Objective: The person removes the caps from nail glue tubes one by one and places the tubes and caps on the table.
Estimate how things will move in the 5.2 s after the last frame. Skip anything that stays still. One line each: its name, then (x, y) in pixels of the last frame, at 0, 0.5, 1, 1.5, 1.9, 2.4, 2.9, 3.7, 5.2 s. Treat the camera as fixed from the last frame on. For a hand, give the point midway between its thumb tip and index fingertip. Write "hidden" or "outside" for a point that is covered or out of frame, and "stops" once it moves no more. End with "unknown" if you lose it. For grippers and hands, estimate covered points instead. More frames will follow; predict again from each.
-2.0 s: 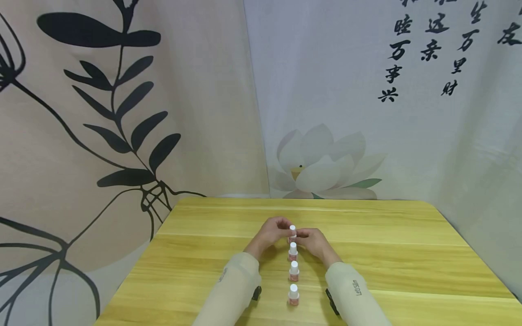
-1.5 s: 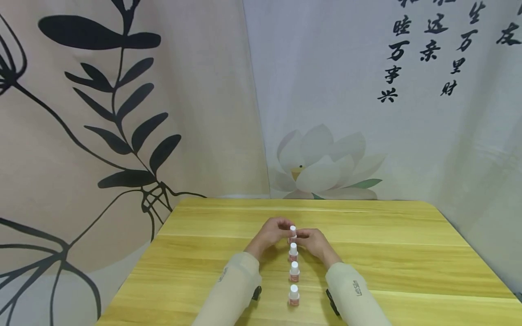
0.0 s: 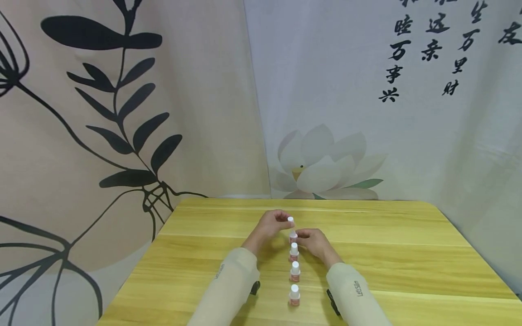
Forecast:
white nail glue brush cap: (290, 220) (289, 220) (286, 222) (284, 223) (283, 223) (282, 224) (281, 225) (283, 222) (282, 220)
left hand: (288, 221) (286, 221) (283, 222) (280, 223) (280, 223) (278, 224) (276, 225) (278, 223) (278, 220)

